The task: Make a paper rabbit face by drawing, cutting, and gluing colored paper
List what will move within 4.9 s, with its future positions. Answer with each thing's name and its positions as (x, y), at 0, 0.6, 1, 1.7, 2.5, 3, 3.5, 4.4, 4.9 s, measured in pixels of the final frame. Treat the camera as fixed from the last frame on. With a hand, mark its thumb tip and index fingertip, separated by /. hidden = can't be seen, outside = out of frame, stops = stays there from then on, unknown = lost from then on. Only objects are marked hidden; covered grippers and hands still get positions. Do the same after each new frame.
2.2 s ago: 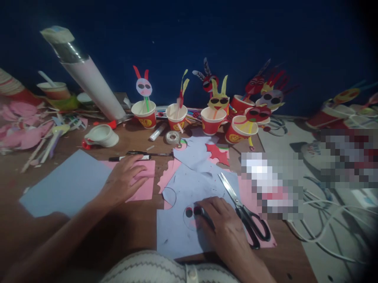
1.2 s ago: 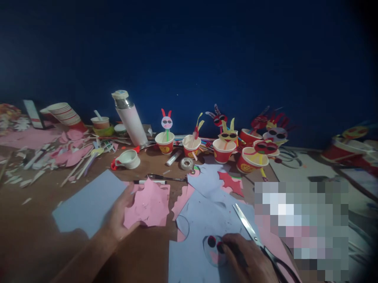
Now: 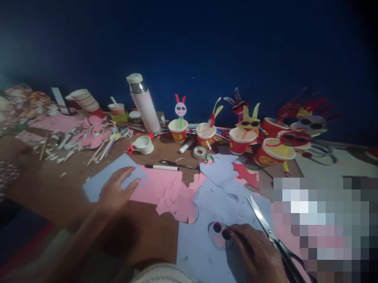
pink paper scrap with scalloped edges: (178, 201) (178, 201) (178, 201) (174, 209) (171, 210) (185, 203) (200, 203) (210, 202) (213, 201)
plain light blue paper sheet: (112, 178) (112, 177) (125, 185) stops
left hand: (139, 180)/(136, 170) (133, 183)/(135, 178) (137, 179)/(137, 172) (183, 189)/(186, 193) (183, 196)/(185, 197) (181, 182)/(182, 183) (191, 181)/(187, 181) (193, 180)/(193, 191) (199, 202)/(191, 206)
right hand: (235, 235)/(230, 232) (231, 235)/(228, 232) (231, 236)/(228, 231) (232, 234)/(228, 232) (232, 233)/(228, 231) (252, 241)/(246, 238) (218, 204)/(217, 210) (228, 195)/(229, 202) (230, 196)/(231, 202)

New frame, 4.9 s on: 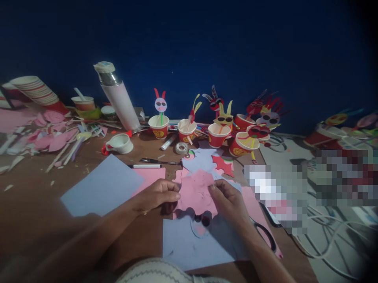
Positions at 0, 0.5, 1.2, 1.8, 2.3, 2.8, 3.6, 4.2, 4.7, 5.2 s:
pink paper scrap with scalloped edges: (196, 193) (196, 196) (191, 210) (190, 182) (188, 172) (186, 150) (190, 144) (184, 151) (181, 152) (178, 153)
black-handled scissors: (256, 224) (256, 224) (256, 224) (256, 224) (245, 222) (232, 226) (191, 187) (221, 176) (175, 194) (170, 187)
left hand: (182, 196)/(175, 201) (180, 202)/(171, 205) (181, 199)/(171, 202) (177, 187)/(173, 191) (176, 178)/(172, 186) (178, 166)/(175, 171) (181, 160)/(177, 156) (189, 170)/(186, 182) unknown
right hand: (210, 186)/(211, 191) (210, 187)/(210, 193) (203, 196)/(205, 204) (250, 203)/(243, 201) (253, 233)/(248, 224) (242, 235)/(231, 204) (207, 207)/(202, 185) (219, 193)/(214, 174) (199, 216)/(191, 191) (202, 216)/(193, 190)

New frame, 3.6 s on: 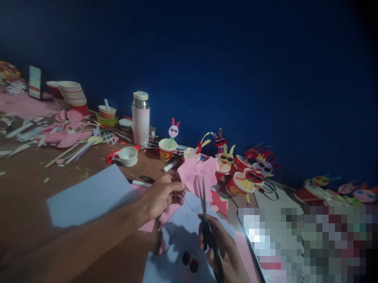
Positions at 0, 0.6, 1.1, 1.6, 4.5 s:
pink paper scrap with scalloped edges: (198, 175) (190, 179) (188, 180) (186, 180) (188, 185)
black-handled scissors: (205, 219) (227, 214) (195, 223) (194, 217) (201, 224)
left hand: (188, 188)/(185, 183) (192, 200)/(187, 211) unknown
right hand: (204, 246)/(200, 219) (218, 231)/(214, 210) (197, 253)/(189, 223) (200, 254)/(191, 222) (196, 248)/(191, 225)

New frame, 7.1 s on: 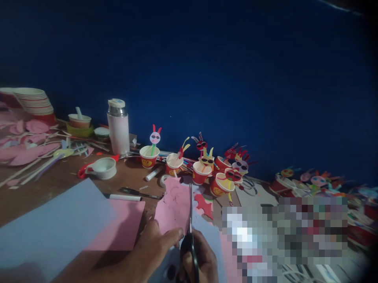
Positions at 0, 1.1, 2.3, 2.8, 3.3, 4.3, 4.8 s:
pink paper scrap with scalloped edges: (175, 205) (178, 218) (184, 218) (168, 194) (159, 183) (171, 200) (170, 200)
black-handled scissors: (190, 233) (207, 218) (214, 220) (206, 217) (194, 227) (169, 247) (169, 248)
left hand: (181, 227)/(173, 236) (168, 235)/(168, 240) (161, 219)/(162, 228) (153, 209)/(151, 214) (146, 200)/(146, 206) (158, 215)/(158, 220) (157, 214)/(156, 220)
right hand: (186, 252)/(181, 233) (193, 230)/(198, 219) (200, 224)/(205, 219) (197, 234)/(195, 221) unknown

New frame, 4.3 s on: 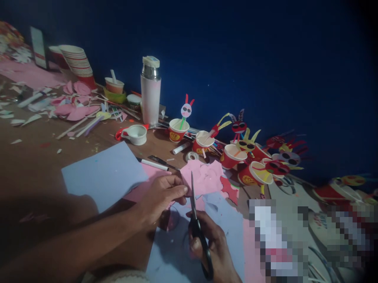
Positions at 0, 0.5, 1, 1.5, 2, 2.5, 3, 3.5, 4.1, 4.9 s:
pink paper scrap with scalloped edges: (202, 177) (201, 176) (191, 174) (204, 184) (199, 182) (178, 188) (170, 192) (165, 195) (168, 190) (172, 187)
black-handled scissors: (195, 218) (195, 219) (193, 218) (193, 219) (193, 220) (193, 221) (193, 224) (194, 224) (202, 215) (207, 206)
left hand: (188, 187)/(187, 192) (187, 186)/(185, 191) (185, 181)/(183, 187) (184, 185)/(183, 191) (184, 186)/(182, 191) (181, 187)/(180, 189) (176, 189)/(176, 188) (175, 192)/(180, 191) (172, 188)/(170, 191) (165, 185)/(157, 187)
right hand: (191, 239)/(190, 215) (186, 238)/(186, 220) (185, 237)/(184, 221) (185, 241)/(184, 223) (187, 242)/(185, 223) (187, 243)/(185, 225) (185, 247)/(187, 228) (186, 247)/(186, 228) (196, 229)/(196, 215) (215, 218)/(213, 205)

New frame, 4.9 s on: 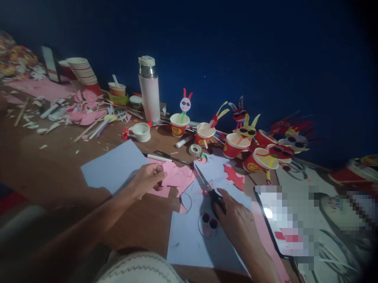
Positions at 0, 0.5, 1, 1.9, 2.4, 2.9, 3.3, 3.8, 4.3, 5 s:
pink paper scrap with scalloped edges: (175, 176) (177, 175) (201, 176) (234, 177) (242, 186) (236, 186) stops
black-handled scissors: (211, 193) (220, 188) (225, 188) hidden hidden hidden hidden hidden hidden hidden
left hand: (169, 174)/(162, 176) (169, 171)/(166, 157) (189, 170)/(187, 155) (221, 172)/(219, 154) (227, 182)/(223, 183) (221, 183)/(214, 187) stops
right hand: (219, 203)/(217, 192) (229, 198)/(229, 185) (232, 199)/(231, 185) (232, 191)/(221, 191) (230, 191)/(227, 197) (226, 192)/(220, 192) (222, 192)/(222, 203) (222, 193)/(222, 205) (223, 191)/(220, 201) (220, 192)/(220, 204)

